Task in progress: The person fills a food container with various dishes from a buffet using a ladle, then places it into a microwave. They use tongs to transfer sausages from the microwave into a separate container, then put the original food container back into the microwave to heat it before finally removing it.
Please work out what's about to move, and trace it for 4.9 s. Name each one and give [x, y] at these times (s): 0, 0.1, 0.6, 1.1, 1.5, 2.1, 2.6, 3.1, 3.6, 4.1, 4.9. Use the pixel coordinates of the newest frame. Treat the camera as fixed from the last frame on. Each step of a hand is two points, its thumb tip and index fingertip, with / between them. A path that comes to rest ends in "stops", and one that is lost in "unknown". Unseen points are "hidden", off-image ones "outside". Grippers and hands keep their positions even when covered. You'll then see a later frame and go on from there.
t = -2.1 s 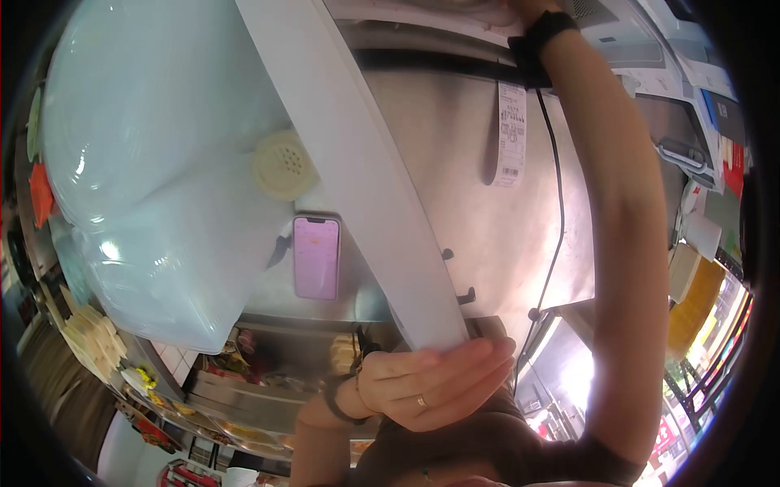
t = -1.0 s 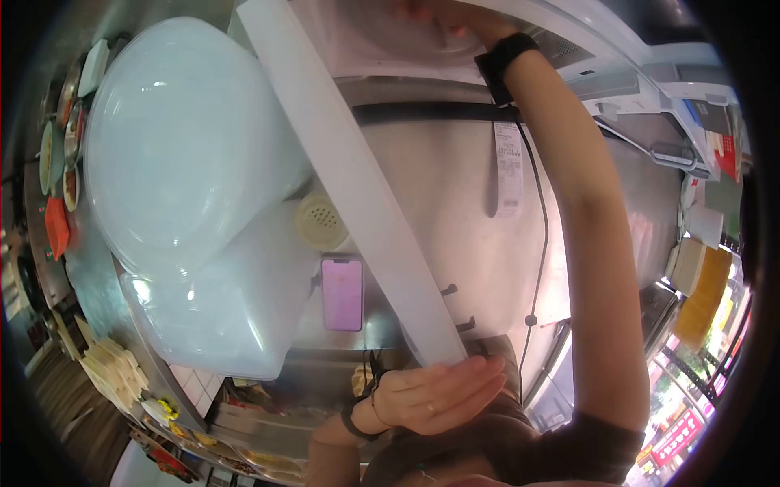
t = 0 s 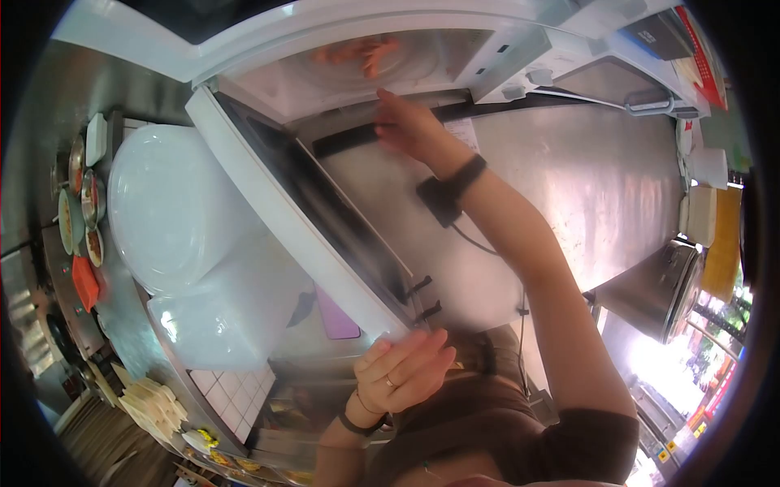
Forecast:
white microwave door (dial microwave): [305, 217] [305, 218] [308, 219] [314, 226] [339, 256] [339, 256] [339, 256] hidden hidden hidden hidden
clear plastic lid: [360, 61] [356, 60] [376, 76] [450, 149] [514, 321] [292, 432] [109, 330] [65, 205] [80, 172] [64, 204] hidden
bunch of three scored sausages: [360, 55] [356, 54] [377, 71] [446, 142] [515, 311] [293, 416] [109, 310] [69, 190] [87, 160] stops
left hand: [434, 363]/[450, 357] [430, 362]/[447, 354] [433, 363]/[439, 353] [435, 369]/[437, 350] [443, 421]/[427, 413] outside/[313, 474] [181, 459]/[189, 444] [107, 370]/[114, 359] [81, 335]/[89, 328] [84, 340]/[90, 329] [114, 368]/[120, 353]
right hand: [379, 100]/[379, 112] [377, 92]/[378, 102] [408, 111]/[403, 89] [481, 187]/[469, 159] [542, 327]/[533, 304] [335, 420]/[320, 405] [126, 337]/[119, 320] [71, 201]/[71, 193] [83, 163]/[86, 159] [67, 193]/[69, 185] [93, 204]/[82, 180]

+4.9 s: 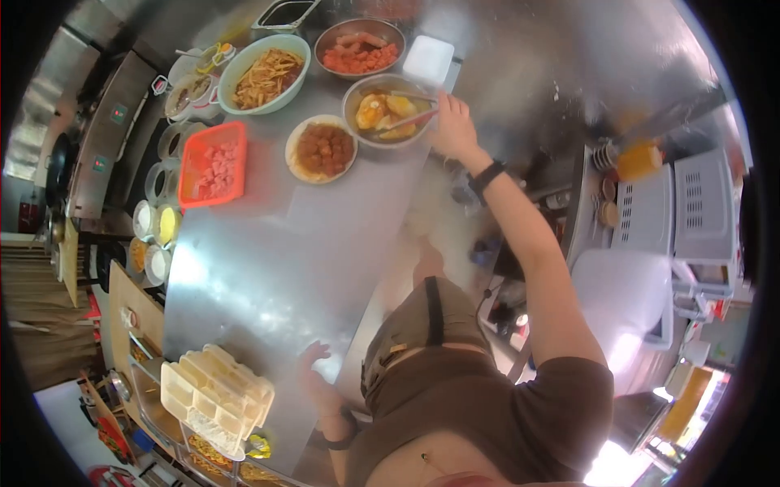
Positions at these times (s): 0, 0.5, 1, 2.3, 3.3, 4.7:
bunch of three scored sausages: [357, 45] [357, 45] [353, 43] [353, 41] [348, 36] [340, 40]
metal tongs with red grips: [408, 110] [397, 49] [382, 40] [387, 46] [383, 36] [358, 30]
left hand: [307, 369]/[316, 343] [334, 217]/[346, 215] [321, 215]/[332, 215] [335, 208]/[340, 205] stops
right hand: [425, 131]/[440, 93] [411, 48]/[421, 29] [395, 39]/[403, 21] [404, 45]/[406, 28] [393, 29]/[415, 29] [373, 30]/[369, 18]

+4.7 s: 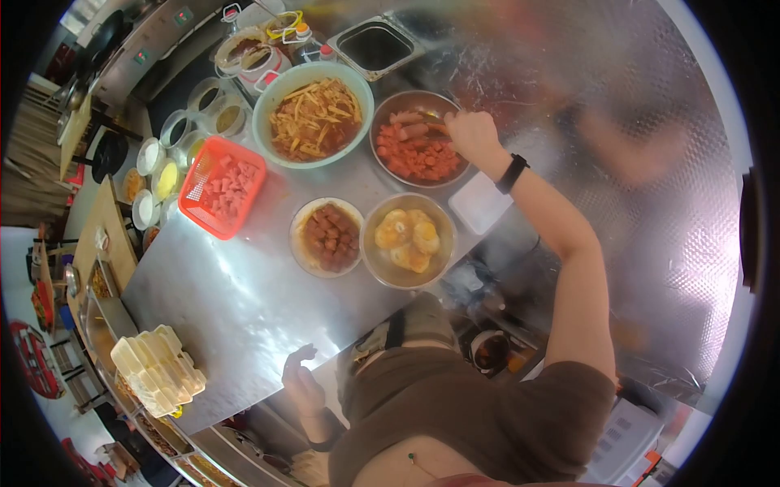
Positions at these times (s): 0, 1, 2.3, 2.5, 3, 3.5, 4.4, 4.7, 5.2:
bunch of three scored sausages: [412, 124] [431, 138] [418, 122] [407, 125] [402, 127] [395, 136] [404, 146] [405, 152] [400, 146]
metal tongs with red grips: [439, 122] [463, 140] [455, 129] [448, 137] [435, 124] [432, 139] [431, 152] [430, 166] [419, 157]
left hand: [301, 365]/[311, 348] [309, 359]/[316, 345] [320, 362]/[326, 348] [323, 359]/[328, 345] [327, 356]/[331, 342] [326, 363]/[330, 350] [327, 355]/[332, 342] [317, 359]/[323, 347] [309, 358]/[313, 346]
right hand: [452, 142]/[456, 126] [475, 150]/[492, 153] [472, 141]/[471, 124] [473, 147]/[465, 130] [453, 135]/[459, 119] [449, 146]/[444, 135] [447, 170]/[458, 158] [451, 170]/[454, 160] [435, 167]/[443, 173]

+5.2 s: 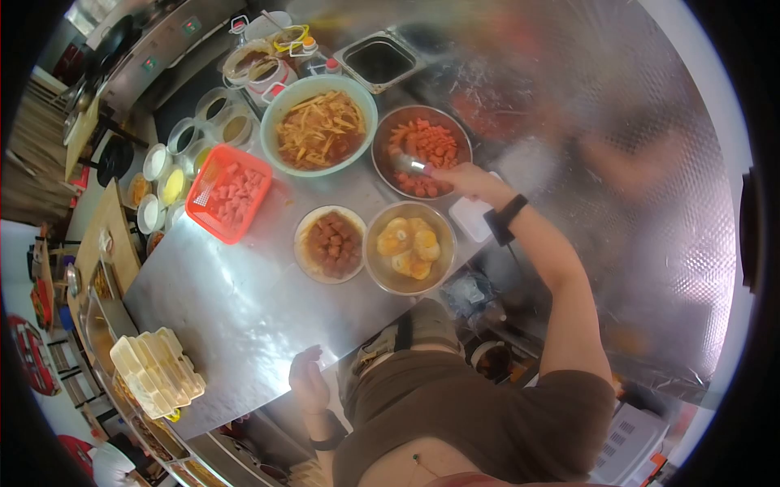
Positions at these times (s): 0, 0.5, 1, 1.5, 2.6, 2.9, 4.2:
clear plastic lid: hidden hidden hidden [474, 211] [299, 293] stops
bunch of three scored sausages: [402, 156] [404, 157] [400, 153] [417, 146] hidden hidden hidden
metal tongs with red grips: [420, 167] [448, 155] [421, 164] [476, 160] [475, 186] [488, 286] outside
white rectangular plastic container: [475, 214] [475, 214] [475, 214] [475, 214] [350, 321] [273, 370] outside
left hand: [311, 359]/[316, 349] [306, 320]/[289, 319] [438, 293]/[435, 290] [486, 240]/[485, 243] [324, 369]/[328, 364] [247, 399]/[246, 390] outside
right hand: [436, 176]/[444, 182] [451, 171]/[463, 160] [436, 179]/[449, 166] [485, 178]/[491, 160] [477, 199]/[487, 177] [494, 324]/[462, 293] outside

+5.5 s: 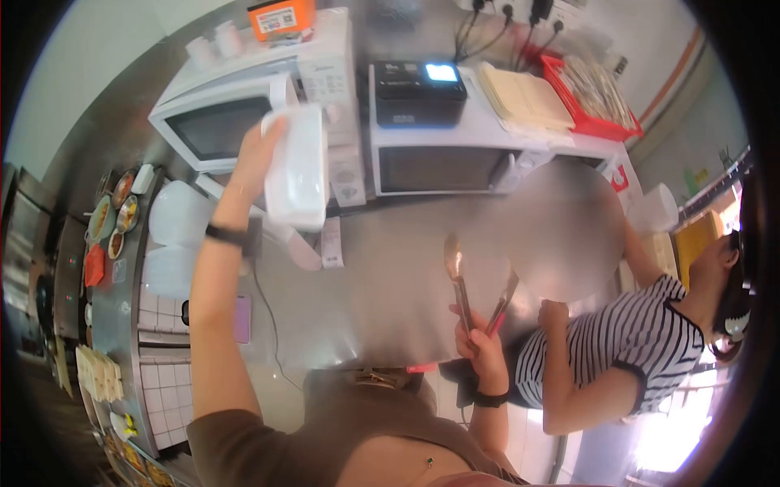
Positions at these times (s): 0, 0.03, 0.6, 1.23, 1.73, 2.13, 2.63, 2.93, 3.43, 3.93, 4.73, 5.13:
white microwave door (keypad microwave): [222, 124] [219, 130] [142, 225] [136, 229] stops
metal tongs with red grips: [480, 290] [478, 285] [273, 159] [220, 121] [219, 203] [234, 182] [233, 110] [217, 159] [223, 131] [232, 103] [231, 150] [247, 107]
white rectangular plastic container: [296, 167] [287, 185] [163, 335] [251, 267] [249, 251] [262, 248] [249, 240] [245, 233] [242, 245] [240, 252] [243, 250] [243, 260]
scored sausage: hidden hidden hidden [205, 129] [194, 228] [231, 233] [219, 227] [215, 224] [211, 234] [212, 244] [213, 241] [215, 250]
scored sausage: hidden hidden hidden hidden hidden hidden [209, 116] [194, 180] [224, 241] [223, 250] [231, 253] [232, 264]
scored sausage: hidden hidden hidden hidden hidden hidden hidden hidden hidden [216, 107] [222, 248] [224, 257]
scored sausage: hidden hidden hidden hidden hidden hidden hidden hidden hidden hidden [183, 119] [205, 110]
short scored sausage: hidden hidden hidden hidden hidden hidden hidden hidden hidden hidden [179, 114] [204, 106]
left hand: [281, 125]/[289, 125] [275, 136]/[283, 135] [123, 318]/[132, 309] [199, 261]/[222, 247] [192, 230]/[229, 217] [209, 232]/[239, 219] [199, 230]/[226, 214] [197, 227]/[224, 211] [194, 236]/[223, 222] [194, 247]/[222, 234] [196, 245]/[223, 228] [199, 254]/[224, 239]
right hand: [475, 329]/[452, 308] [477, 325]/[452, 304] [289, 192]/[312, 185] [220, 137]/[240, 115] [231, 210]/[224, 176] [247, 196]/[244, 157] [233, 122]/[256, 102] [221, 163]/[232, 131] [230, 150]/[244, 118] [232, 109]/[246, 87] [242, 170]/[245, 137] [241, 116]/[266, 101]

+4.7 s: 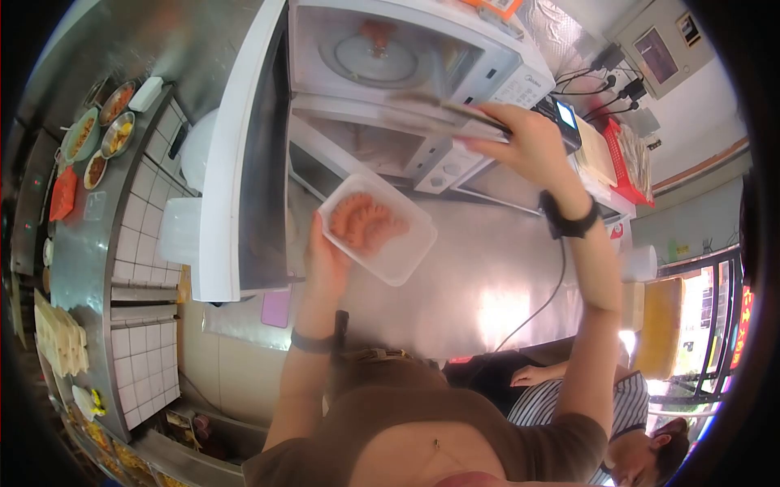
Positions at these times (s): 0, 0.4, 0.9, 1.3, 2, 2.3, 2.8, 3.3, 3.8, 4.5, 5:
metal tongs with red grips: [451, 118] [400, 58] [441, 97] [452, 215] [382, 280] [348, 303] [323, 367] [203, 413] [108, 307] [111, 140] [119, 130]
white rectangular plastic container: [377, 228] [371, 238] [381, 223] [373, 219] [286, 348] [247, 355] [274, 385] [208, 407] [100, 336] [108, 192] [117, 174]
scored sausage: [346, 209] [342, 220] [350, 204] [344, 199] [262, 334] [222, 345] [249, 380] [190, 399] [88, 331] [100, 196] [109, 176]
scored sausage: [362, 222] [358, 233] [366, 216] [360, 211] [276, 340] [237, 348] [265, 383] [201, 403] [95, 334] [105, 194] [114, 175]
scored sausage: [378, 37] [372, 38] [384, 71] [392, 218] [310, 359] [272, 360] [293, 400] [215, 419] [108, 344] [106, 187] [118, 167]
short scored sausage: [375, 27] [366, 31] [337, 79] [325, 185] [320, 300] [320, 300] [293, 381] [229, 405] [117, 338] hidden hidden
left hand: [316, 210]/[364, 196] [312, 222]/[354, 208] [324, 207]/[372, 195] [314, 201]/[355, 190] [237, 348]/[263, 325] [202, 361]/[219, 336] [230, 393]/[248, 371] [176, 411]/[191, 392] [80, 341]/[88, 324] [96, 199]/[104, 188] [101, 183]/[110, 180]
right hand: [470, 152]/[478, 115] [393, 65]/[423, 63] [451, 119]/[468, 114] [488, 229]/[485, 191] [397, 296]/[400, 271] [356, 320]/[381, 304] [351, 370]/[335, 346] [223, 415]/[191, 395] [114, 340]/[118, 307] [107, 149]/[123, 140] [119, 131]/[132, 119]

